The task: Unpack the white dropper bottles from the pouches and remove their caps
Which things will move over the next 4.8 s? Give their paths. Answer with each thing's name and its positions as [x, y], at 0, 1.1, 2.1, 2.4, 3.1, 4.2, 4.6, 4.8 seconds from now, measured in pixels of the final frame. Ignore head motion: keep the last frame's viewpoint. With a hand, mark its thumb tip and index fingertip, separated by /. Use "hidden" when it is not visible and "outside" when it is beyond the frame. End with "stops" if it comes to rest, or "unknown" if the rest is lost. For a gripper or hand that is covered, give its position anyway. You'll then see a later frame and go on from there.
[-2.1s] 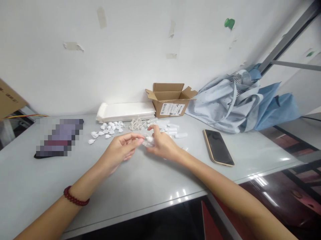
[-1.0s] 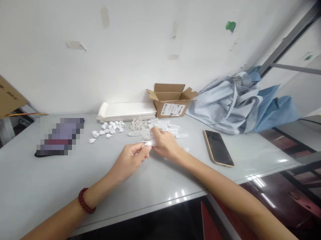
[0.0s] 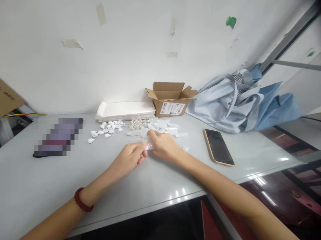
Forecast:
handful of translucent dropper bottles: [149, 145] [153, 135] [149, 140] [147, 144] [145, 143] [170, 116] [175, 114] [171, 116]
pile of translucent dropper bottles: [168, 129] [168, 129] [168, 129] [168, 129] [168, 129] [161, 130] [161, 128] [157, 127]
left hand: [147, 143]/[143, 158] [122, 126]/[121, 129] [127, 131]/[128, 121] [143, 145]/[145, 147] [137, 138]/[131, 148] [181, 172]/[182, 147] [181, 143]/[178, 140] [176, 136]/[173, 133]
right hand: [154, 144]/[150, 138] [158, 137]/[156, 131] [152, 143]/[149, 133] [153, 139]/[145, 133] [151, 147]/[145, 133] [166, 119]/[169, 112] [170, 117]/[172, 112] [168, 118]/[168, 112]

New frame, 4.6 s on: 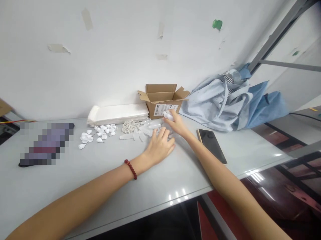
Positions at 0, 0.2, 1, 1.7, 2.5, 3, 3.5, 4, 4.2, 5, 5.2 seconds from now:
pile of translucent dropper bottles: [154, 130] [151, 129] [156, 134] [159, 133] [158, 129] [159, 128] stops
small translucent dropper bottle: hidden hidden hidden hidden hidden hidden hidden [141, 137] [138, 138] [134, 142] [133, 142]
left hand: [174, 144]/[172, 142] [170, 138]/[167, 135] [125, 133]/[126, 128] [148, 149]/[142, 134] [136, 131]/[138, 129] [141, 129]/[144, 133] [145, 132]/[144, 136] [138, 132]/[140, 135] [138, 128]/[138, 130] [127, 118]/[127, 116] [127, 116]/[125, 115]
right hand: [163, 118]/[165, 114] [162, 120]/[162, 114] [155, 118]/[159, 112] [166, 149]/[172, 119] [161, 144]/[168, 116] [163, 132]/[170, 115] [157, 134]/[158, 134] [148, 144]/[146, 142] [146, 142]/[142, 140] [141, 143]/[138, 142] [141, 144]/[137, 142]

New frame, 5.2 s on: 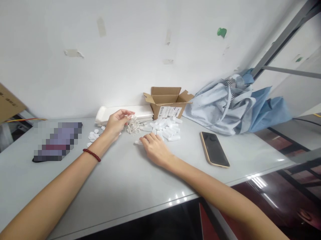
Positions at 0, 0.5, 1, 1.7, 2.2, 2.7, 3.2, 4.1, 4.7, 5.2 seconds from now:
small translucent dropper bottle: [138, 142] [138, 142] [143, 142] [139, 140] [138, 141] [138, 144] [138, 145] [115, 158] [110, 161] [108, 163]
left hand: [133, 117]/[132, 116] [132, 116]/[132, 117] [129, 126]/[127, 126] [132, 133]/[132, 133] [136, 138]/[133, 133] [139, 142]/[137, 138] [141, 152]/[143, 143] [114, 164]/[118, 153] [107, 166]/[114, 153] [124, 140]/[123, 136]
right hand: [146, 144]/[142, 142] [147, 145]/[142, 143] [144, 146]/[140, 138] [142, 148]/[140, 136] [142, 147]/[138, 136] [139, 148]/[136, 138] [140, 147]/[140, 140] [124, 181]/[118, 154] [123, 188]/[115, 160] [131, 164]/[126, 153]

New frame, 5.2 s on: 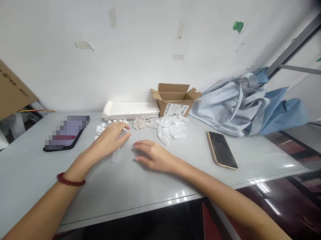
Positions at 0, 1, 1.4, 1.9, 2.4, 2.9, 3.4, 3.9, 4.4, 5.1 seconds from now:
small translucent dropper bottle: [164, 139] [161, 135] [160, 136] [157, 138] [151, 141] [149, 142] [149, 137] [151, 142] [151, 143] [126, 149]
left hand: [131, 134]/[130, 131] [131, 127]/[139, 122] [132, 125]/[137, 117] [135, 131]/[137, 129] [135, 133]/[137, 134] [146, 141]/[150, 141] [144, 137]/[148, 134] [145, 139]/[151, 136] [152, 148]/[154, 137] [130, 156]/[130, 144]
right hand: [137, 159]/[133, 148] [162, 140]/[163, 136] [161, 141]/[162, 139] [158, 142]/[159, 141] [155, 141]/[155, 138] [151, 142]/[152, 139] [149, 142]/[148, 133] [148, 141]/[150, 139] [147, 137]/[152, 139] [129, 159]/[130, 148]

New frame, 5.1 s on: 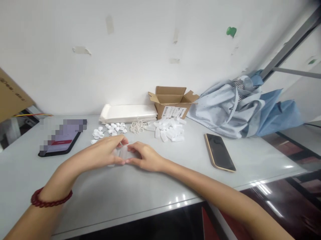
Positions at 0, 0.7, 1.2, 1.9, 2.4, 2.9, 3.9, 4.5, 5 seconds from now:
small translucent dropper bottle: [115, 155] [112, 158] [106, 156] [106, 158] stops
small translucent dropper bottle: [123, 153] [119, 156] [113, 156] [116, 156] stops
left hand: [127, 159]/[127, 147] [110, 168]/[114, 153] [106, 163]/[111, 151] [112, 161]/[113, 137] [125, 131]/[132, 126] [126, 132]/[134, 126] [129, 131]/[131, 129] [124, 129]/[132, 126] [125, 125]/[133, 119]
right hand: [126, 163]/[127, 151] [118, 167]/[124, 149] [114, 168]/[118, 150] [131, 163]/[130, 144] [152, 135]/[151, 130] [146, 140]/[148, 135] [154, 133]/[151, 134] [153, 134]/[150, 136] [151, 135]/[148, 131]

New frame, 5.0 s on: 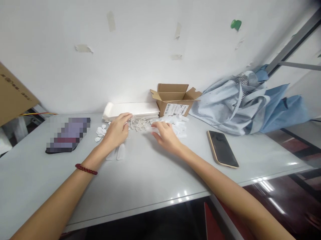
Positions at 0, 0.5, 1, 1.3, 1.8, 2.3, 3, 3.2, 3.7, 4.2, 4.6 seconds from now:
small translucent dropper bottle: [153, 130] [146, 134] [145, 134] [146, 131] [151, 129] [145, 132] [150, 133] stops
left hand: [128, 123]/[135, 117] [138, 131]/[147, 124] [130, 131]/[137, 123] [125, 124]/[128, 121] [133, 127]/[136, 126] [142, 131]/[142, 128] [141, 134]/[149, 133] [143, 133]/[146, 132] [144, 131]/[145, 130] [142, 130]/[143, 129] [143, 133]/[145, 132]
right hand: [154, 133]/[150, 129] [146, 138]/[141, 131] [147, 138]/[141, 133] [147, 133]/[143, 130] [149, 131]/[146, 126] [145, 137]/[143, 131] [148, 137]/[147, 127] [148, 137]/[149, 129] [147, 140]/[144, 132] [147, 139]/[145, 127] [146, 139]/[146, 131]

